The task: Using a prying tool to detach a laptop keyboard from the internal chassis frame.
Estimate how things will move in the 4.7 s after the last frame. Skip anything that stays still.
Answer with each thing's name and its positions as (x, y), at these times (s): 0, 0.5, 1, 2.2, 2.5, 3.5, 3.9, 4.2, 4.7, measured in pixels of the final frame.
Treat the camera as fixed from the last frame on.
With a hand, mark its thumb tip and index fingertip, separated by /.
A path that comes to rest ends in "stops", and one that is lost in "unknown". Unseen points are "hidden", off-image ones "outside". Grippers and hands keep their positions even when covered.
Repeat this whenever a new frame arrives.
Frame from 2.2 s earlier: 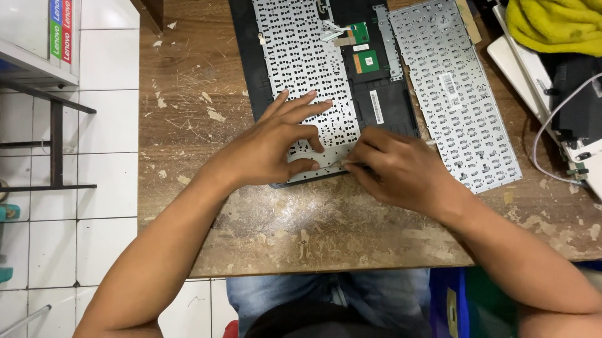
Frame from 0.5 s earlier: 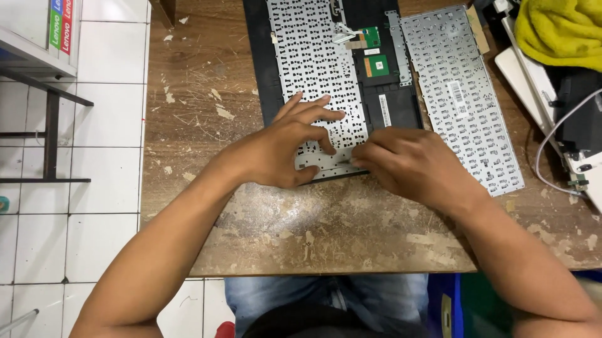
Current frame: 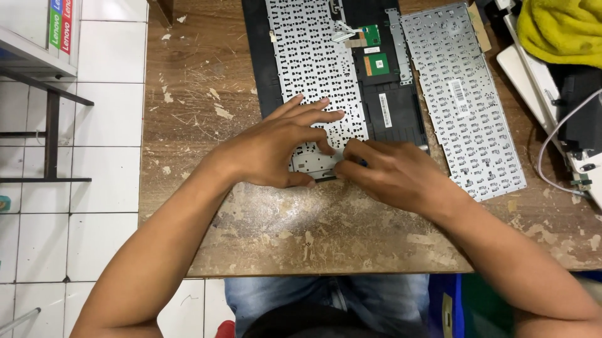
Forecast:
thin metal prying tool: (376, 161) (374, 155) (372, 165) (377, 157) (377, 163) (376, 158) (375, 159) (371, 146) (373, 159)
left hand: (311, 188)/(327, 161) (314, 189)/(329, 156) (315, 187)/(330, 157) (311, 189)/(326, 153) (310, 182)/(327, 153) (308, 183)/(328, 142) (308, 187)/(329, 149) stops
right hand: (357, 169)/(347, 174) (342, 167)/(343, 168) (347, 178)/(344, 184) (344, 169)/(347, 171) (349, 170)/(346, 173) (346, 172)/(346, 172) (345, 173)/(345, 175) (346, 170)/(340, 169) (340, 170)/(341, 172)

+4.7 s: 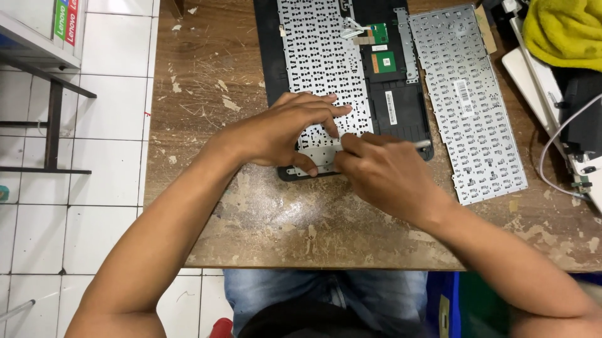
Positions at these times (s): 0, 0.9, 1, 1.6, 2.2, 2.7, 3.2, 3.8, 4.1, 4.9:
thin metal prying tool: (378, 155) (381, 153) (379, 154) (380, 152) (376, 154) (369, 157) (367, 160) (364, 151) (365, 160) (364, 167)
left hand: (312, 181)/(335, 143) (308, 157)/(330, 139) (307, 157)/(330, 140) (309, 159)/(330, 143) (309, 156)/(326, 144) (299, 194)/(333, 142) (305, 186)/(326, 143) stops
right hand: (345, 165)/(346, 167) (351, 166)/(354, 170) (348, 163)/(351, 172) (357, 160)/(348, 168) (347, 161)/(344, 165) (341, 167)/(336, 163) (344, 168)/(336, 171) (343, 166)/(329, 166) (334, 172)/(331, 172) (330, 168)/(332, 180)

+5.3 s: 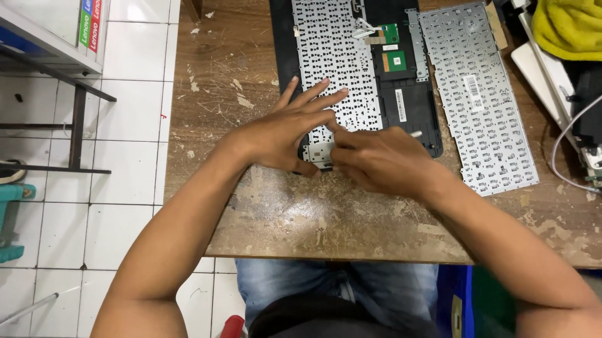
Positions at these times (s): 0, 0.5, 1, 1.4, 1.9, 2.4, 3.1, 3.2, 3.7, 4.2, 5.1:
thin metal prying tool: (374, 148) (375, 149) (373, 149) (376, 147) (374, 161) (373, 160) (376, 152) (376, 151) (375, 160) (370, 137) (365, 130)
left hand: (318, 179)/(336, 141) (324, 170)/(339, 142) (325, 159)/(328, 152) (318, 162)/(329, 149) (313, 161)/(340, 144) (315, 164)/(339, 144) (314, 162)/(338, 145) (314, 163)/(337, 145) (315, 162)/(338, 147) (317, 162)/(351, 112) (316, 156)/(352, 93)
right hand: (342, 164)/(339, 160) (337, 165)/(337, 164) (337, 171)/(336, 164) (345, 161)/(342, 156) (346, 164)/(347, 169) (346, 169)/(346, 170) (356, 157)/(344, 157) (358, 157)/(340, 155) (345, 167)/(347, 171) (364, 148)/(345, 157) (357, 159)/(336, 155)

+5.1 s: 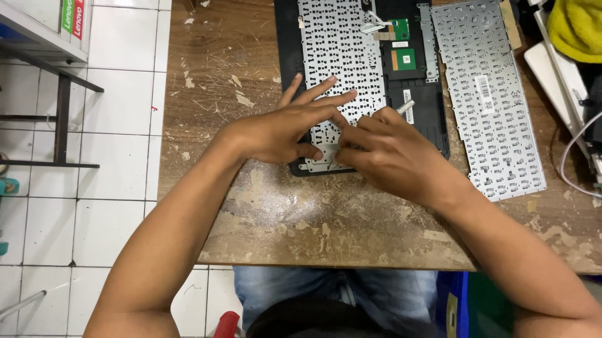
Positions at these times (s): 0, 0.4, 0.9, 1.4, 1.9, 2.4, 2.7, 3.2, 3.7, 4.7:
black laptop top case with silver keyboard: (360, 75) (360, 76) (360, 75) (359, 77) (362, 76) (349, 82) (336, 74) stops
thin metal prying tool: (372, 133) (357, 122) (380, 122) (387, 145) (392, 146) (405, 144) (404, 144) (402, 148) (394, 165) (389, 171)
left hand: (320, 160)/(360, 94) (318, 152)/(360, 102) (328, 155)/(345, 137) (314, 130)/(323, 126) (278, 139)/(296, 131) (290, 170)/(293, 154) (305, 163)/(305, 152) (315, 163)/(314, 148) (331, 167)/(331, 147) (325, 170)/(348, 133)
right hand: (362, 163)/(341, 159) (359, 158)/(325, 154) (351, 148)/(346, 143) (344, 162)/(349, 153) (346, 165)/(358, 159) (359, 156)/(368, 151) (361, 153)/(371, 148) (368, 155)/(370, 152) (367, 171)/(367, 169) (366, 172)/(354, 158)

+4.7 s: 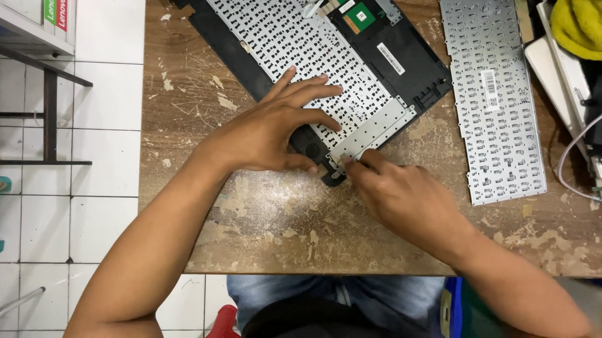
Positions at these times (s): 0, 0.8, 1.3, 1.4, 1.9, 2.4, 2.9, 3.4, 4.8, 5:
thin metal prying tool: (381, 177) (380, 173) (381, 154) (379, 151) (381, 156) (381, 162) (385, 160) (385, 159) (383, 153) (379, 160)
left hand: (314, 175)/(337, 136) (315, 177)/(337, 138) (315, 175)/(338, 137) (315, 176)/(338, 138) (314, 174)/(339, 136) (315, 174)/(340, 136) (331, 161)/(338, 139) (332, 160)/(340, 139) (315, 165)/(335, 142) (312, 172)/(336, 143)
right hand: (357, 178)/(344, 162) (354, 178)/(346, 180) (382, 154)/(349, 157) (379, 145)/(349, 159) (353, 160)/(346, 155) (359, 166)/(351, 172) (355, 162)/(348, 159) (357, 161)/(348, 159) (370, 149)/(348, 144) (360, 155)/(348, 147)

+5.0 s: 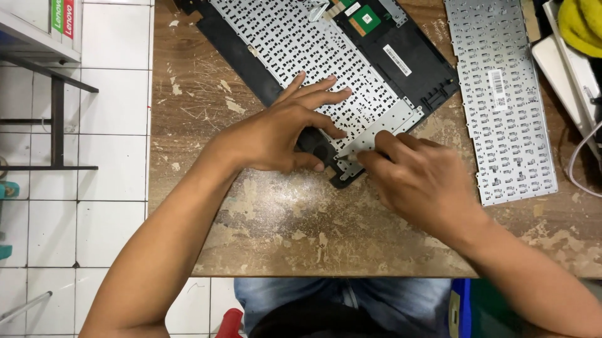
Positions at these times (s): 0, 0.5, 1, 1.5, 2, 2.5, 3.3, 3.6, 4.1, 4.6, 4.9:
thin metal prying tool: (388, 161) (386, 159) (393, 126) (392, 127) (393, 129) (396, 128) (396, 127) (400, 128) (395, 137) (395, 138) (394, 142)
left hand: (320, 175)/(344, 145) (317, 171)/(344, 145) (319, 173)/(353, 92) (322, 173)/(349, 69) (320, 172)/(349, 68) (322, 173)/(350, 75) (323, 176)/(350, 83) (321, 175)/(350, 104) (323, 172)/(329, 156) (322, 173)/(328, 159) (322, 172)/(328, 151)
right hand: (369, 157)/(356, 148) (363, 155)/(360, 150) (378, 137)/(357, 142) (369, 145)/(358, 146) (357, 139)/(358, 146) (371, 136)/(357, 138) (359, 129)/(359, 137) (357, 140)/(362, 140) (359, 142)/(360, 145) (369, 147)/(359, 149) (361, 154)/(358, 150)

